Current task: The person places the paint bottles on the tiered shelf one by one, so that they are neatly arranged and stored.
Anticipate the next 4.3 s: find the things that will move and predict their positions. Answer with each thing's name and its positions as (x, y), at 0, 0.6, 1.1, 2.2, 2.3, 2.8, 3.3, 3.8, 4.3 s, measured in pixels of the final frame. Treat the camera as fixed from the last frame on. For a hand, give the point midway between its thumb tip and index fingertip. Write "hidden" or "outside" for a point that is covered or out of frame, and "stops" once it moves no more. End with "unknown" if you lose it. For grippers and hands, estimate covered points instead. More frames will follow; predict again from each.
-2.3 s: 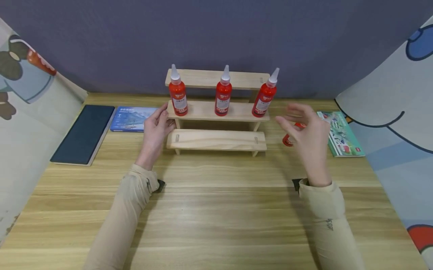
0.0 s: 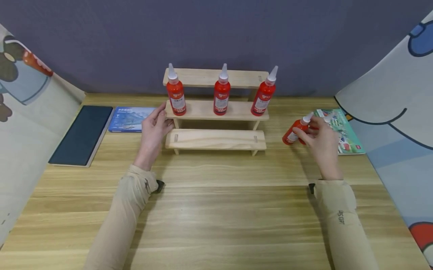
orange-red paint bottle with white nozzle: (296, 130) (296, 131) (296, 130) (297, 130) (296, 130) (295, 127) (290, 127) (281, 128) (272, 130)
right hand: (304, 123) (302, 126) (303, 126) (304, 125) (304, 125) (302, 122) (296, 121) (287, 122) (276, 124)

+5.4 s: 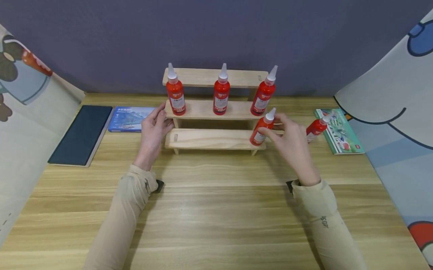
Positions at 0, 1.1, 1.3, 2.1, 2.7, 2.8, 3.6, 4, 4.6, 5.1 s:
right hand: (267, 124) (282, 113) (298, 105) (345, 102) (337, 115) (334, 116) (321, 124) stops

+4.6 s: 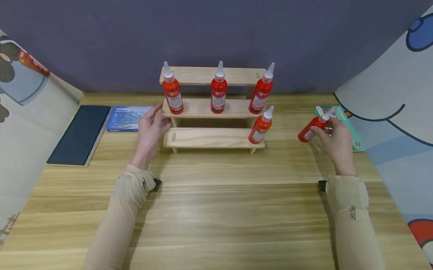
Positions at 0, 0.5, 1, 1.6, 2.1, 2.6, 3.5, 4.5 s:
red paint bottle with white nozzle: (313, 128) (311, 128) (312, 126) (314, 122) (315, 121) (311, 124) (276, 128) (231, 130)
right hand: (321, 124) (320, 123) (321, 121) (325, 116) (325, 113) (322, 115) (281, 122) (233, 125)

